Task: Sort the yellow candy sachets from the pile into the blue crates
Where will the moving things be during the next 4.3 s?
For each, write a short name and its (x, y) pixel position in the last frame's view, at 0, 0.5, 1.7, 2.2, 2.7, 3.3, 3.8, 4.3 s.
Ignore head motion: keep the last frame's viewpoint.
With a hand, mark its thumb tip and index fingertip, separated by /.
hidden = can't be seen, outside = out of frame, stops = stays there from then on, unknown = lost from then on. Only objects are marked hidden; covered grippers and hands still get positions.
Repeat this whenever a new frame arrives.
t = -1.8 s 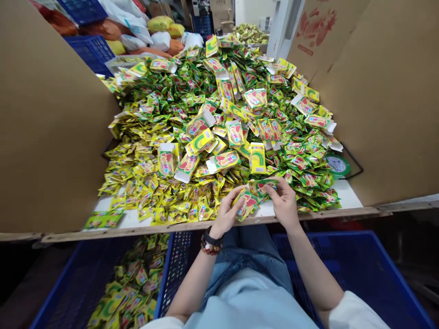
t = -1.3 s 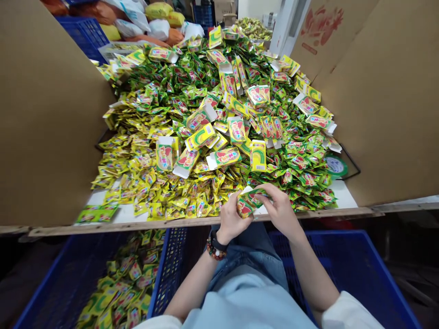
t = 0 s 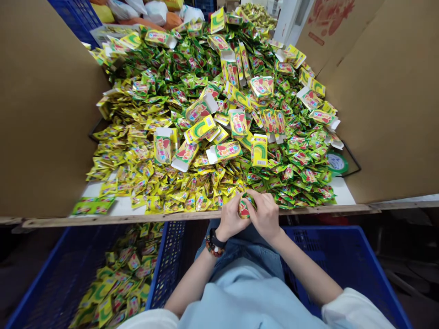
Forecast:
yellow candy carton: (244, 209) (241, 204) (131, 230) hidden hidden hidden hidden hidden
yellow candy carton: (225, 151) (225, 151) (225, 151) (225, 151) (225, 151) (225, 151) (227, 152) (234, 186)
bunch of green and yellow sachets: hidden hidden hidden (265, 185) (248, 206) (240, 196) (260, 190) (262, 189)
left hand: (250, 213)/(248, 194) (250, 209)/(238, 193) (160, 217)/(138, 215) (243, 186)/(242, 185) (242, 192)/(249, 192) (239, 197)/(232, 183) (224, 156)/(218, 155) (244, 191)/(233, 182)
right hand: (247, 199)/(243, 193) (254, 203)/(252, 187) (257, 184)/(256, 176) (264, 185)/(263, 181) (250, 209)/(244, 200) (246, 197)/(240, 191) (263, 194)/(263, 188) (268, 195)/(267, 190)

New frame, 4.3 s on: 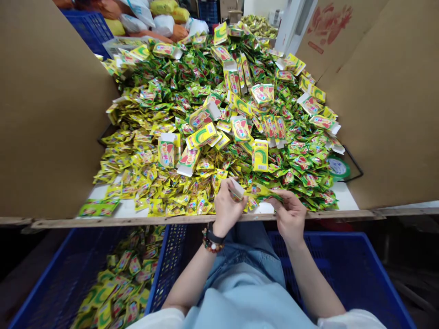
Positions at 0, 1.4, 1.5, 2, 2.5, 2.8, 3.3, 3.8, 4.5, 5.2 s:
yellow candy carton: (235, 190) (240, 210) (241, 209) (242, 209) (241, 211) (242, 211) (172, 220) hidden hidden hidden
yellow candy carton: (261, 155) (261, 155) (261, 155) (261, 155) (261, 155) (261, 155) (261, 155) (261, 155) (261, 155) (248, 199)
left hand: (245, 194)/(234, 186) (245, 210)/(237, 196) (245, 210)/(237, 195) (250, 213)/(236, 198) (251, 213)/(238, 194) (249, 212)/(240, 195) (186, 215)/(173, 213) (214, 192)/(208, 187) (248, 173)/(248, 175) (249, 208)/(247, 186)
right hand: (269, 199)/(268, 194) (244, 205)/(239, 204) (245, 207)/(235, 202) (239, 215)/(236, 201) (241, 209)/(236, 200) (243, 209)/(237, 200) (258, 198)/(250, 190) (263, 193)/(260, 190) (261, 194)/(260, 190) (275, 189)/(276, 186)

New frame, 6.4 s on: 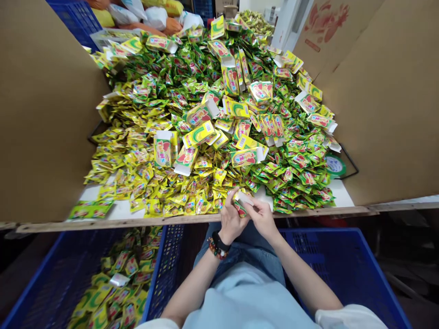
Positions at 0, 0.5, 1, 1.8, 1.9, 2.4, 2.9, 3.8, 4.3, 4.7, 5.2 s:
yellow candy carton: (241, 204) (240, 203) (104, 246) hidden hidden hidden hidden hidden hidden hidden hidden
yellow candy carton: (247, 157) (247, 157) (247, 157) (247, 157) (247, 157) (247, 157) (255, 182) (244, 210) stops
bunch of green and yellow sachets: hidden hidden hidden (248, 193) (248, 197) (259, 192) (278, 174) (249, 198) hidden hidden hidden
left hand: (247, 208)/(237, 193) (243, 206)/(238, 192) (136, 225)/(112, 225) (241, 191)/(241, 186) (240, 190)/(244, 189) (251, 180)/(250, 171) (249, 190)/(250, 171) (252, 211)/(242, 196) (250, 213)/(237, 194) (250, 212)/(242, 200) (249, 211)/(239, 194)
right hand: (242, 203)/(236, 193) (238, 205)/(235, 196) (272, 176)/(267, 165) (246, 200)/(248, 193) (243, 201)/(248, 196) (259, 194)/(257, 193) (280, 177)/(279, 174) (252, 197)/(247, 195) (247, 209)/(237, 198) (243, 203)/(241, 186) (243, 204)/(237, 196)

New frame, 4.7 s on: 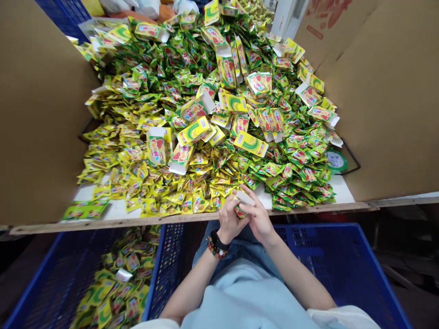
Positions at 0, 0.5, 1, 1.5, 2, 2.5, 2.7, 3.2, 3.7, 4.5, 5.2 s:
yellow candy carton: (251, 144) (251, 144) (251, 144) (251, 144) (251, 144) (251, 144) (256, 143) (256, 177) (252, 206) (245, 208) (247, 208)
bunch of green and yellow sachets: hidden hidden hidden hidden (240, 194) (262, 191) (269, 188) (284, 176) (259, 195) hidden hidden
left hand: (248, 210)/(239, 199) (247, 209)/(236, 192) (239, 213)/(233, 197) (194, 197)/(196, 192) (233, 188)/(233, 186) (242, 170)/(241, 168) (245, 148)/(256, 139) (256, 185)/(248, 166) (253, 208)/(247, 194) (250, 208)/(242, 194) (252, 212)/(243, 192)
right hand: (240, 202)/(238, 184) (240, 203)/(234, 194) (234, 218)/(224, 205) (277, 171)/(268, 166) (243, 194)/(242, 189) (260, 188)/(260, 182) (272, 189)/(271, 183) (286, 178)/(288, 170) (262, 194)/(253, 192) (247, 199)/(239, 196) (246, 204)/(243, 194)

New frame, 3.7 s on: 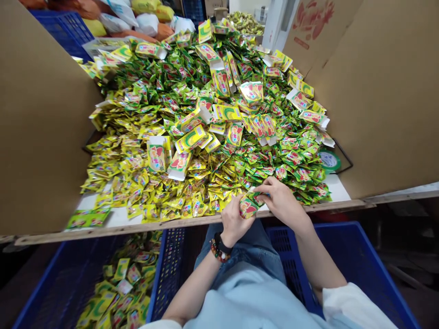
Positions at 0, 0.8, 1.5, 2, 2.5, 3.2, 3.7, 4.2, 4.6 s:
yellow candy carton: (191, 139) (191, 139) (191, 139) (191, 139) (191, 139) (191, 139) (184, 152) (231, 204) (245, 213)
bunch of green and yellow sachets: hidden hidden hidden hidden (267, 180) (248, 193) (261, 190) (256, 199) (255, 205)
right hand: (257, 195)/(249, 194) (243, 201)/(236, 198) (243, 206)/(239, 197) (259, 188)/(252, 182) (267, 178)/(268, 173) (251, 192)/(250, 188) (259, 188)/(261, 183) (254, 197)/(255, 193) (253, 198)/(249, 198)

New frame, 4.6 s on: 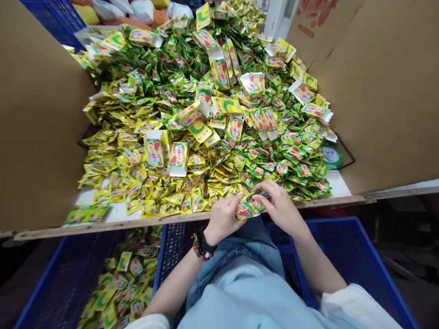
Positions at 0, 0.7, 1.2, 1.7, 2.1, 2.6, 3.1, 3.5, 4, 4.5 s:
yellow candy carton: (245, 209) (243, 206) (241, 204) (241, 205) (240, 204) (171, 216) hidden hidden hidden hidden
bunch of green and yellow sachets: hidden hidden hidden hidden hidden hidden (265, 175) (241, 184) (249, 190) (257, 192)
left hand: (244, 215)/(244, 197) (251, 210)/(239, 192) (251, 211)/(241, 197) (250, 209)/(237, 189) (243, 207)/(237, 189) (187, 213)/(169, 205) (225, 170)/(229, 171) (235, 183)/(233, 178) (196, 183)/(201, 176) (176, 163)/(192, 162)
right hand: (254, 195)/(250, 194) (246, 200)/(248, 183) (244, 201)/(236, 194) (239, 199)/(235, 190) (237, 209)/(232, 192) (247, 196)/(244, 180) (259, 176)/(262, 173) (249, 181)/(252, 182) (249, 188)/(250, 185) (256, 189)/(258, 184)

